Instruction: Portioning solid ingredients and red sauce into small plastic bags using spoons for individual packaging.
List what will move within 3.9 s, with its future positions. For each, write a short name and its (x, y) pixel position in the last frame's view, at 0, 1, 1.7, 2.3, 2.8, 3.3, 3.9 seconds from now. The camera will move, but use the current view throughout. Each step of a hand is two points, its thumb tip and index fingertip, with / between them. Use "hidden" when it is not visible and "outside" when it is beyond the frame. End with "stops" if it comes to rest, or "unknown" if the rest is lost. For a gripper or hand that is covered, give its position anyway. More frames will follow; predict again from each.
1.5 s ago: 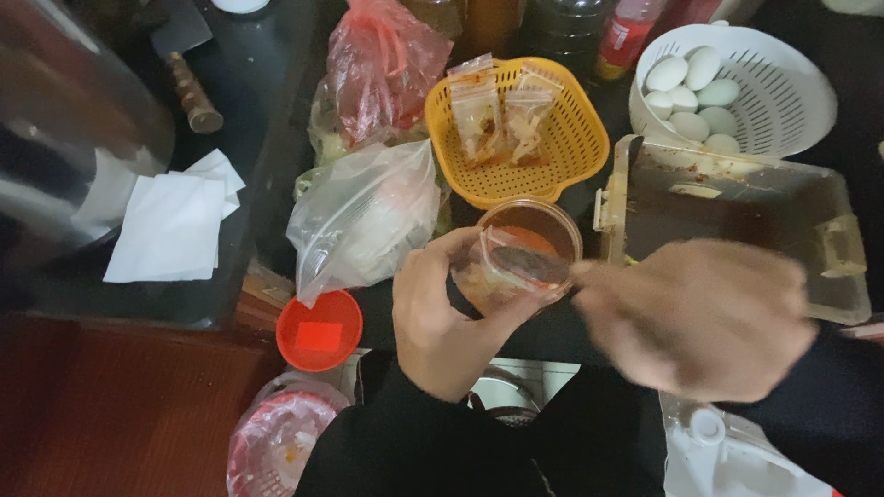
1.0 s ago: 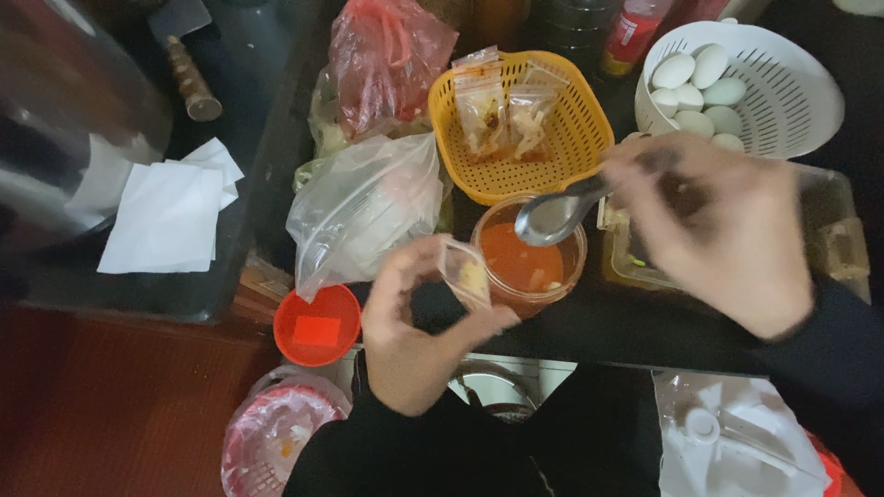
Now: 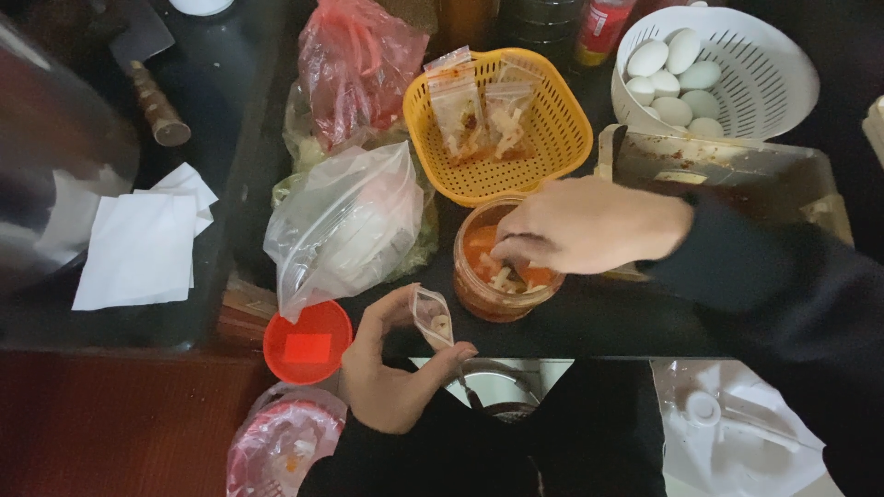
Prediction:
small clear zip bag: (434, 320) (445, 316) (453, 312) (474, 291) (473, 290) (425, 280) (427, 297)
metal spoon: (515, 265) (536, 227) (548, 199) (549, 190) (501, 284) (523, 219) (498, 260)
left hand: (470, 348)/(416, 290) (480, 342)/(427, 285) (493, 340)/(438, 278) (514, 303)/(464, 264) (517, 302)/(451, 255) (468, 297)/(409, 247) (464, 328)/(418, 271)
right hand: (499, 254)/(516, 258) (550, 177)/(547, 227) (582, 131)/(570, 194) (609, 114)/(569, 187) (520, 350)/(520, 294) (554, 199)/(552, 187) (487, 244)/(500, 239)

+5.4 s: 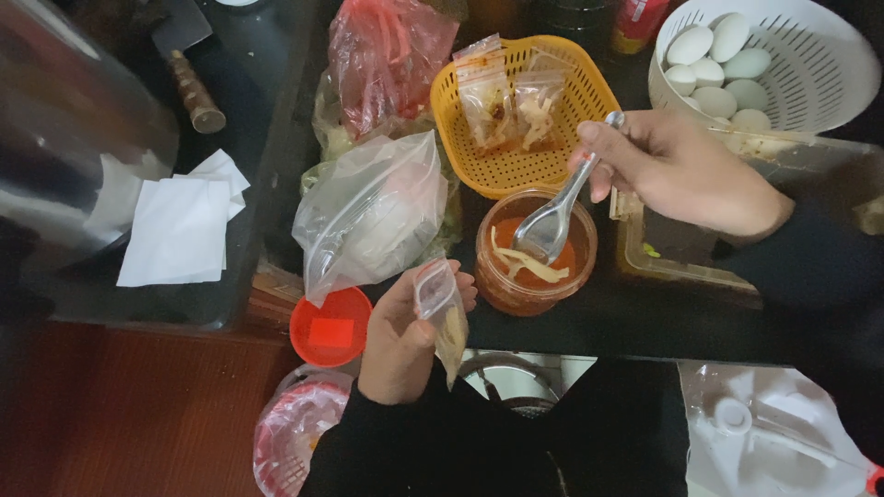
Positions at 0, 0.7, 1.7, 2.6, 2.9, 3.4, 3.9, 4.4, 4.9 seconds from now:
small clear zip bag: (442, 315) (457, 287) (473, 283) (503, 224) (498, 228) (495, 250) (456, 264) (450, 272) (456, 275)
metal spoon: (568, 197) (587, 163) (586, 175) (577, 141) (573, 143) (594, 157) (536, 224) (532, 230) hidden
left hand: (427, 327)/(452, 267) (501, 316)/(464, 256) (530, 297)/(483, 251) (559, 231)/(491, 197) (549, 242)/(488, 204) (531, 273)/(484, 219) (456, 275)/(453, 212) (415, 267)/(472, 225) (446, 297)/(471, 233)
right hand: (581, 133)/(584, 188) (610, 77)/(609, 133) (597, 79)/(598, 150) (607, 36)/(627, 131) (603, 49)/(594, 120) (633, 76)/(634, 120) (536, 200)/(552, 198) (529, 212)/(543, 206) (531, 255)/(526, 239)

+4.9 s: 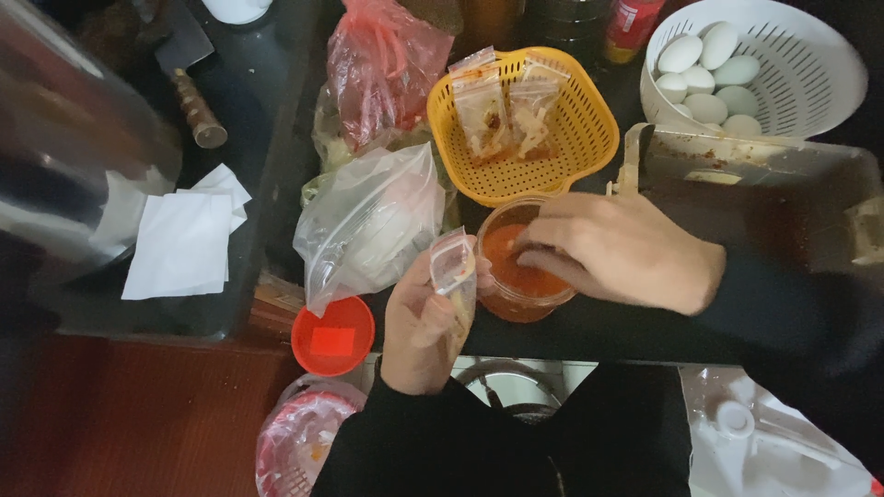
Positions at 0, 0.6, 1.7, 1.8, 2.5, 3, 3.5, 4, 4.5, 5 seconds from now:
small clear zip bag: (454, 283) (475, 288) (471, 279) (468, 280) (436, 281) (437, 298) (452, 308) (462, 312) (464, 308) (441, 308)
metal spoon: hidden hidden hidden hidden (534, 276) (523, 278) hidden hidden hidden (526, 233)
left hand: (444, 304)/(469, 242) (521, 302)/(459, 258) (516, 300)/(452, 247) (517, 294)/(459, 246) (448, 285)/(427, 249) (388, 284)/(453, 248) (415, 306)/(473, 265) (442, 328)/(479, 274) (450, 327)/(478, 267) (449, 340)/(440, 271)
right hand: (527, 262)/(523, 247) (570, 257)/(553, 242) (539, 291)/(496, 245) (537, 288)/(482, 255) (551, 268)/(512, 224) (536, 255)/(545, 253) (516, 305)/(543, 305) (509, 315)/(531, 314) (510, 358)/(498, 310) (544, 241)/(541, 215)

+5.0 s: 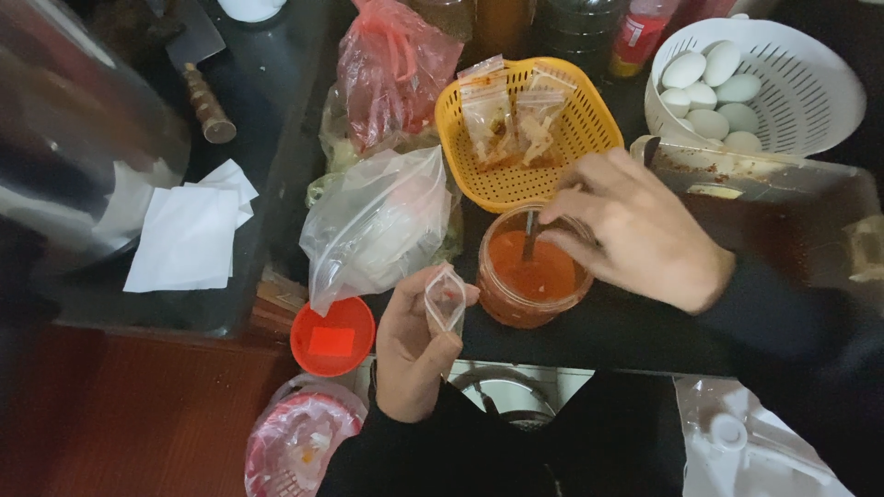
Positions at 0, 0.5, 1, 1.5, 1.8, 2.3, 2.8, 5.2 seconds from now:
small clear zip bag: (445, 306) (442, 321) (449, 314) (450, 316) (449, 319) (451, 321) (455, 322) hidden
metal spoon: (530, 235) (536, 249) (533, 256) (530, 263) (527, 268) (546, 246) (541, 257) hidden
left hand: (453, 339)/(444, 270) (416, 337)/(457, 273) (429, 332)/(464, 275) (432, 334)/(462, 277) (435, 326)/(459, 275) (446, 330)/(456, 275) (451, 331)/(460, 277) unknown
right hand: (548, 244)/(546, 218) (534, 219)/(543, 221) (524, 261)/(527, 240) (514, 273)/(525, 264) (523, 248)/(531, 251) (552, 200)/(569, 224) (542, 226)/(539, 217) (541, 256)/(528, 250)

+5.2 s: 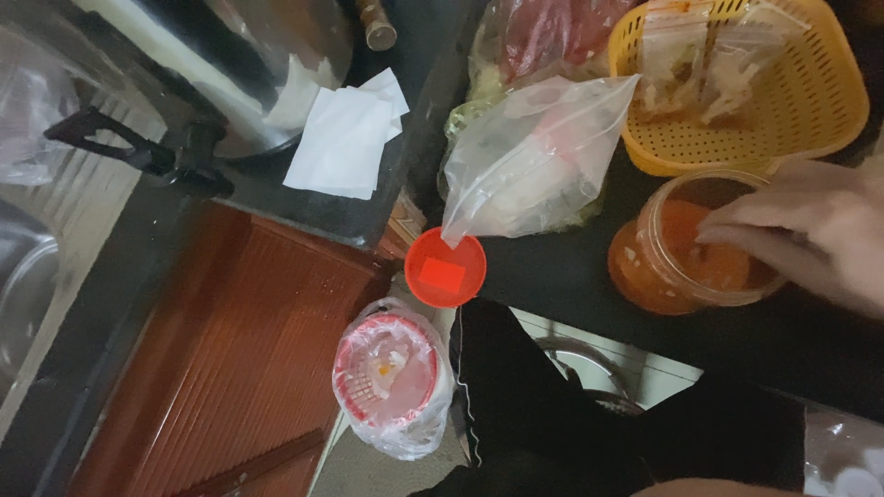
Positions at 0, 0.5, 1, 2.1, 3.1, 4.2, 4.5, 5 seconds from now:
small clear zip bag: hidden (660, 459) (602, 353) (624, 297) (664, 286) (583, 279) stops
metal spoon: hidden (742, 234) (782, 204) (849, 164) (860, 172) (751, 237) (751, 243) (750, 252)
right hand: (716, 242)/(698, 231) (787, 195)/(773, 189) (845, 155)/(828, 166) outside outside (757, 218)/(775, 205) (726, 238)/(737, 235) (776, 232)/(766, 222)

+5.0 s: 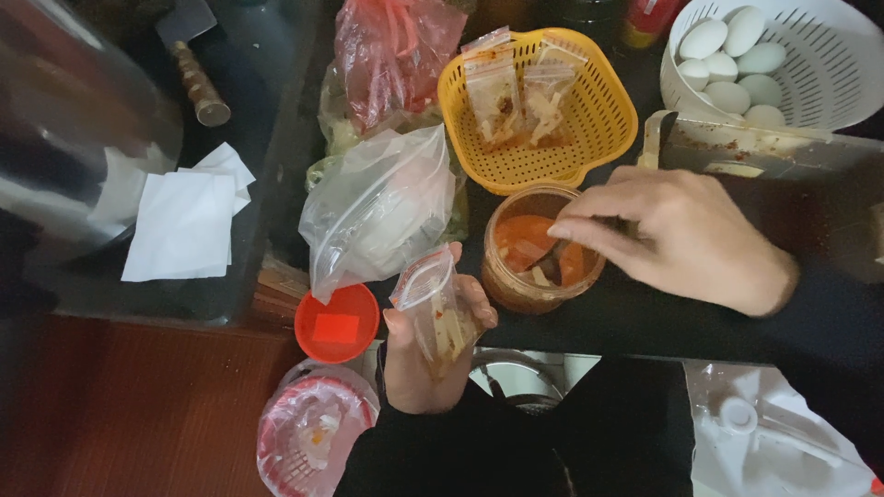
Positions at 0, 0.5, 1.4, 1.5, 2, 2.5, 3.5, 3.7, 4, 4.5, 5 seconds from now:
small clear zip bag: (434, 312) (439, 313) (466, 297) (466, 295) (477, 289) (491, 276) (496, 281) (497, 282) (494, 283) (447, 294) (447, 314)
metal spoon: (552, 254) (591, 219) (626, 185) (629, 180) (622, 175) (592, 156) (611, 157) (615, 156) (608, 177) (556, 224) (568, 215)
left hand: (389, 315)/(453, 248) (396, 317)/(456, 252) (497, 325)/(463, 253) (512, 323)/(464, 254) (519, 303)/(476, 243) (534, 292)/(485, 231) (545, 301)/(495, 241) (547, 306)/(495, 239) (534, 322)/(480, 233) (379, 286)/(459, 219) (381, 318)/(460, 249)
right hand: (562, 235)/(559, 227) (614, 162)/(620, 176) (679, 98)/(677, 136) (680, 95)/(674, 126) (670, 69)/(660, 105) (643, 51)/(653, 106) (692, 65)/(702, 106) (703, 61)/(704, 97) (657, 103)/(667, 130) (564, 214)/(562, 199) (647, 160)/(648, 113)

